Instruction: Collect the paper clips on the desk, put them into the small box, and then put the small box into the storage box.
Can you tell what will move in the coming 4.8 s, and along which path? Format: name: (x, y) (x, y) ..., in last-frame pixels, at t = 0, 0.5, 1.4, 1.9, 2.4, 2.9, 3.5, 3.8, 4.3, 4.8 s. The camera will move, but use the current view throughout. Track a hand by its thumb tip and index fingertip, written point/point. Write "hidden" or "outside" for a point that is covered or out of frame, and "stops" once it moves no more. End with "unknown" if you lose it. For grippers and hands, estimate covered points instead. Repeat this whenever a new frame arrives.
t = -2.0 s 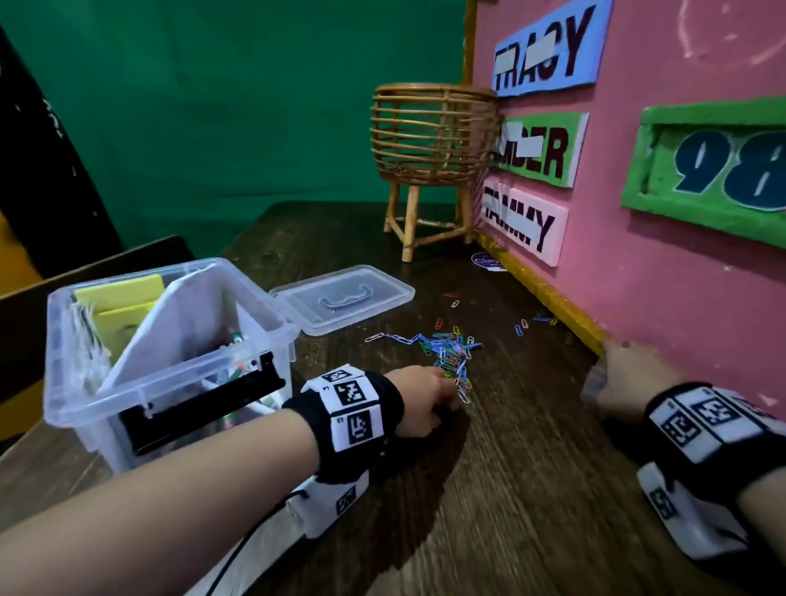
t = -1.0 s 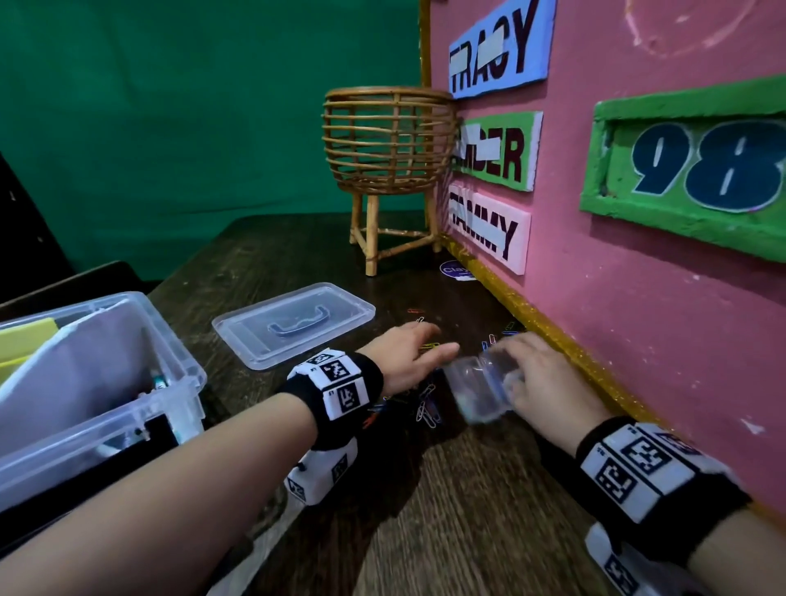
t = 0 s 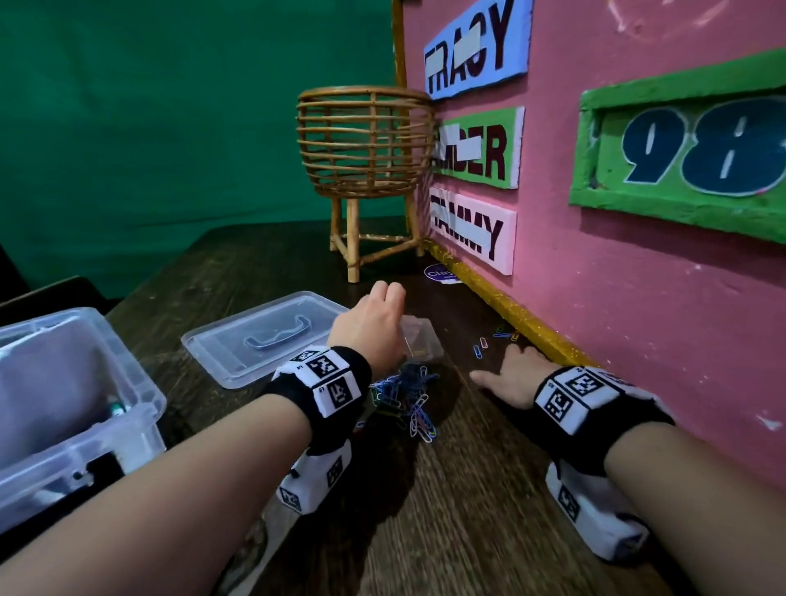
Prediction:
small clear hinged plastic box: (419, 339) (413, 316) (414, 302) (411, 293) (432, 314) (472, 315) (510, 370) (509, 367) (495, 359) (495, 358)
bunch of colored paper clips: (405, 393) (405, 393) (405, 393) (405, 393) (405, 393) (405, 393) (425, 423) (430, 425) (430, 425) (423, 430)
left hand: (407, 317)/(400, 301) (400, 299)/(394, 285) (404, 291)/(393, 279) (391, 287)/(387, 275) (431, 289)/(430, 294) (416, 326)/(416, 318) (436, 395)/(439, 372) (461, 374)/(458, 356) (421, 359)/(423, 350) (467, 396)/(449, 363)
right hand: (472, 372)/(517, 347) (459, 355)/(464, 346) (454, 334)/(487, 329) (435, 352)/(461, 336) (445, 297)/(431, 292) (483, 317)/(494, 279) (531, 370)/(530, 325) (537, 368)/(533, 325) (519, 355)/(516, 315) (518, 357)/(514, 312)

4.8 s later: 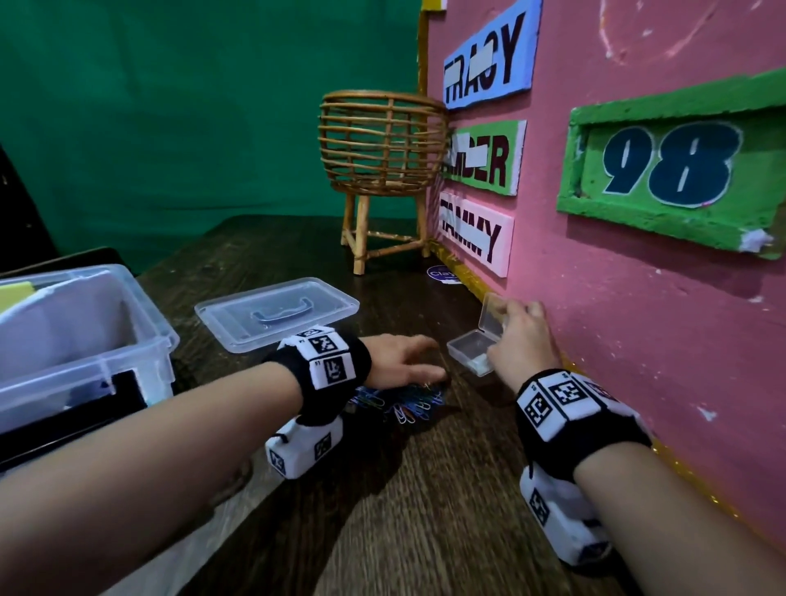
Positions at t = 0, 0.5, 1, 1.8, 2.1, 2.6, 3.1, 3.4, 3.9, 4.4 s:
small clear hinged plastic box: (475, 345) (460, 340) (453, 364) (442, 366) (446, 363) (471, 344) (458, 350) (456, 362) (441, 382) (439, 388)
bunch of colored paper clips: (402, 401) (408, 402) (381, 413) (392, 419) (392, 419) (405, 424) (364, 438) (364, 419) (355, 429) (389, 431)
left hand: (444, 374)/(434, 348) (421, 417)/(434, 375) (393, 396)/(412, 383) (421, 353)/(429, 344) (419, 358)/(432, 357) (440, 404)/(456, 398) (432, 451)/(450, 437) (400, 427)/(416, 383) (360, 441)/(386, 416) (414, 372)/(424, 365)
right hand: (496, 345)/(497, 305) (484, 347)/(483, 301) (475, 363)/(459, 321) (466, 369)/(443, 324) (466, 366)/(450, 320) (496, 348)/(501, 310) (485, 358)/(480, 317) (481, 360)/(467, 324) (467, 376)/(439, 351) (464, 387)/(432, 349)

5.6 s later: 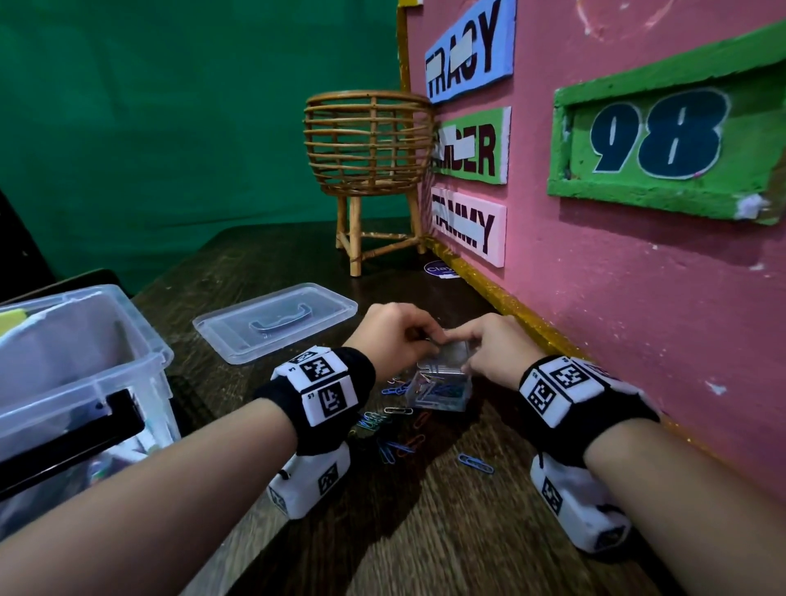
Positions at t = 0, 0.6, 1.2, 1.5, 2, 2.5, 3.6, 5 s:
small clear hinged plastic box: (442, 380) (441, 379) (446, 391) (452, 371) (469, 367) (452, 377) (467, 365) (442, 384)
bunch of colored paper clips: (391, 430) (391, 430) (391, 430) (391, 430) (385, 446) (373, 451) stops
left hand: (436, 347)/(442, 338) (428, 375)/(429, 368) (453, 363)/(457, 361) (417, 356)/(429, 350) (422, 394)/(432, 373) (414, 370)/(421, 365) (449, 405)/(470, 405) (398, 389)/(408, 380)
right hand: (463, 366)/(434, 336) (467, 372)/(435, 341) (462, 377)/(437, 351) (479, 360)/(459, 341) (487, 338)/(475, 331) (479, 362)/(458, 347) (480, 352)/(466, 342) (458, 400)/(432, 365)

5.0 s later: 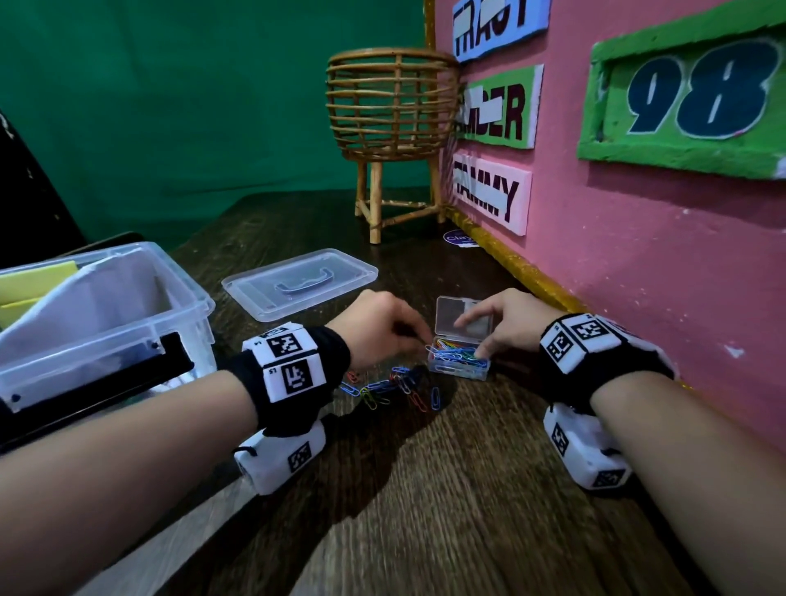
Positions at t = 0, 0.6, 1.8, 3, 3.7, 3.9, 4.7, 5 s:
small clear hinged plastic box: (461, 344) (458, 346) (460, 345) (445, 362) stops
bunch of colored paper clips: (391, 388) (391, 388) (409, 399) (387, 399) (375, 400) (375, 401) (372, 408) (372, 408)
left hand: (420, 346)/(429, 339) (445, 343)/(435, 335) (419, 394)/(423, 392) (447, 344)/(458, 333) (381, 443)/(406, 378) (373, 424)/(393, 397) (447, 332)/(455, 323) (422, 337)/(430, 332)
right hand: (476, 359)/(452, 326) (471, 353)/(453, 332) (483, 335)/(461, 323) (476, 344)/(447, 327) stops

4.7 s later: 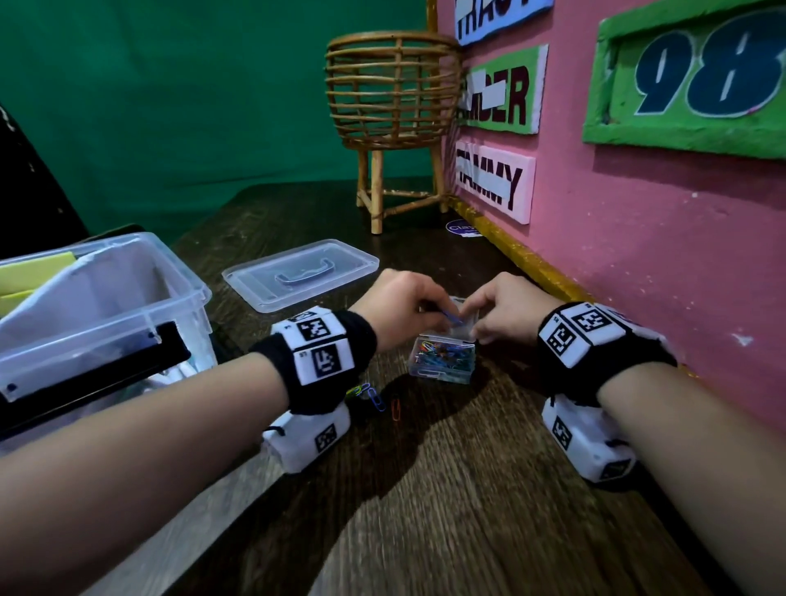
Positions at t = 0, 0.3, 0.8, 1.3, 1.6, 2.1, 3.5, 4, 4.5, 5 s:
bunch of colored paper clips: (373, 397) (373, 397) (376, 402) (384, 406) (383, 408) (387, 413) (439, 371) stops
left hand: (448, 321)/(456, 312) (423, 326)/(431, 322) (356, 407)/(365, 385) (367, 396)/(367, 391) (416, 347)/(422, 336) (406, 399)/(375, 375) (387, 401)/(382, 382) (394, 375)/(393, 361) (413, 332)/(406, 329) (378, 377)/(360, 373)
right hand: (475, 334)/(447, 323) (476, 335)/(447, 324) (482, 338)/(452, 328) (476, 344)/(447, 333) (474, 343)/(445, 333) (445, 357)/(436, 334) (450, 315)/(452, 318) (460, 322)/(453, 321) (463, 316)/(457, 314) (463, 315)/(461, 308)

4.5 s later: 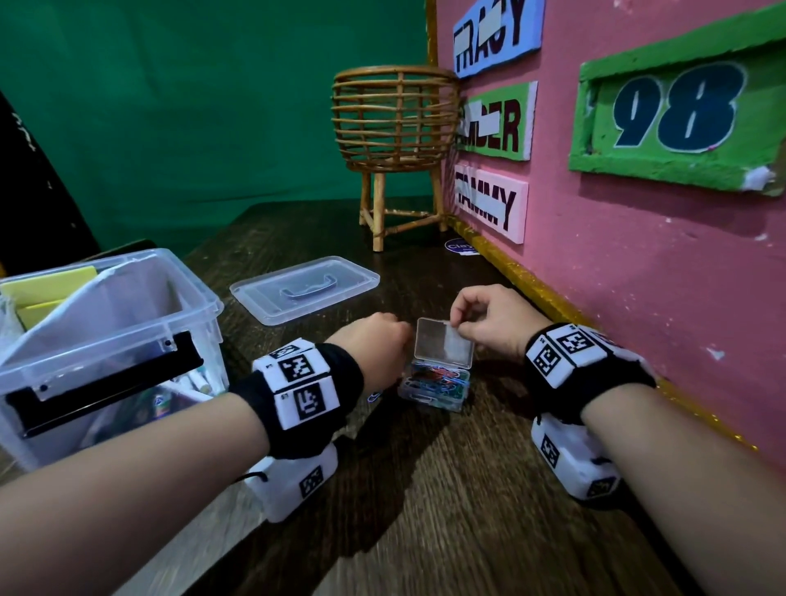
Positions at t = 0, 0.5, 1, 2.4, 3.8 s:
small clear hinged plastic box: (438, 370) (439, 370) (438, 372) (445, 389) (434, 373)
bunch of colored paper clips: (435, 382) (435, 382) (435, 382) (444, 395) (434, 378)
left hand: (410, 344)/(404, 342) (376, 388)/(359, 384) (410, 343)/(408, 347) (438, 376)/(430, 355) (432, 384)/(422, 347)
right hand: (458, 330)/(452, 327) (457, 329)/(455, 322) (454, 330)/(455, 324) (433, 396)/(426, 361) (438, 361)/(439, 347)

